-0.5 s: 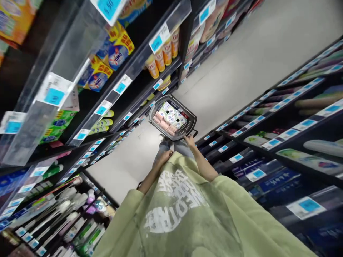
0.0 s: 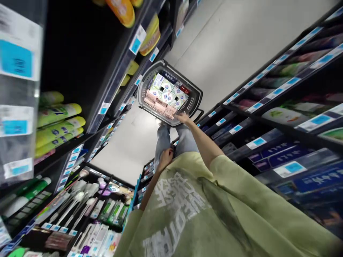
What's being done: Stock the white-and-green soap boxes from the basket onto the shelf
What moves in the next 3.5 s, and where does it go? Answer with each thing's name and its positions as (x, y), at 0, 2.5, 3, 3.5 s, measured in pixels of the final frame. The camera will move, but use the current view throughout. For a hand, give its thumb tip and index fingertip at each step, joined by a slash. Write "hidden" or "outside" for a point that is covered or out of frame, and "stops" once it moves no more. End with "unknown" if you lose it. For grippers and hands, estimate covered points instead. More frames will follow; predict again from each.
pink soap pack: (170, 112) hidden hidden (106, 206)

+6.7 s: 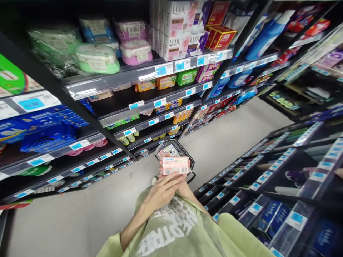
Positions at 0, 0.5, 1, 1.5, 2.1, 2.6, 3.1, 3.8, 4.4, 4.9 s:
pink soap pack: (175, 166) (174, 166) (171, 166) (159, 172) (138, 178) (142, 178) (147, 192) (148, 202) (149, 193) (147, 178)
left hand: (174, 189)/(184, 183) (173, 189)/(181, 185) (170, 186)/(177, 179) (158, 177)/(154, 164) (138, 182)/(129, 168) (142, 186)/(141, 170) (142, 191)/(140, 189) (143, 201)/(141, 199) (141, 193)/(142, 187) (138, 182)/(139, 181)

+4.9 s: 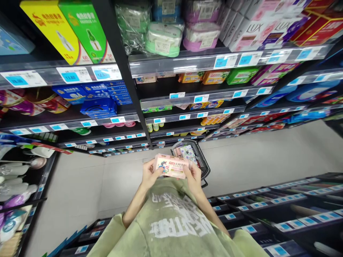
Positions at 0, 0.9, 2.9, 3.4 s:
pink soap pack: (171, 167) (170, 167) (169, 77) (164, 79)
left hand: (164, 167)/(162, 167) (161, 162)/(163, 162) (156, 167)/(160, 165) (157, 166)/(161, 165)
right hand: (182, 166)/(179, 161) (173, 170)/(174, 163) (170, 81)/(173, 73) (169, 86)/(172, 82)

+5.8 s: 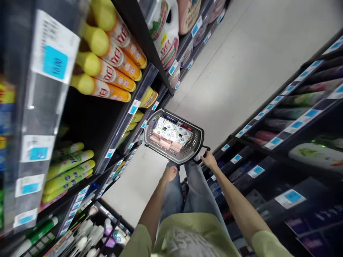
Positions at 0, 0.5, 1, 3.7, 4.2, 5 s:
left hand: (176, 171)/(179, 170) (185, 150)/(186, 148) (171, 136)/(167, 130) unknown
right hand: (202, 156)/(205, 151) (203, 143)/(203, 143) (202, 143)/(204, 144) unknown

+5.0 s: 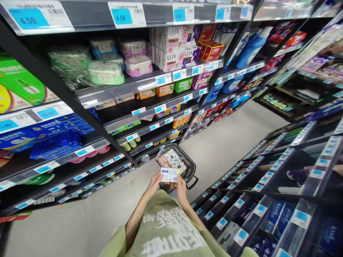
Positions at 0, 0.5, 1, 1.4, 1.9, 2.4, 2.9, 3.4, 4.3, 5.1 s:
white-and-green soap box: (170, 175) (172, 177) (177, 186) (171, 181) (171, 182) (172, 181) (167, 177) (166, 176) (160, 174) (162, 174)
left hand: (163, 173)/(169, 174) (169, 185)/(170, 177) (179, 197)/(177, 172) (172, 192)/(168, 169) (172, 192)/(169, 169) (172, 190)/(171, 170) (166, 177)/(164, 169) (160, 170)/(162, 169) (164, 181)/(160, 168) (165, 182)/(161, 167)
right hand: (178, 174)/(171, 181) (179, 173)/(174, 171) (175, 171)/(171, 178) (171, 170)/(164, 176) (170, 170)/(165, 176) (172, 170)/(168, 174) (170, 173)/(167, 176) (171, 171)/(165, 177) (169, 172)/(167, 177) (167, 175)/(164, 174)

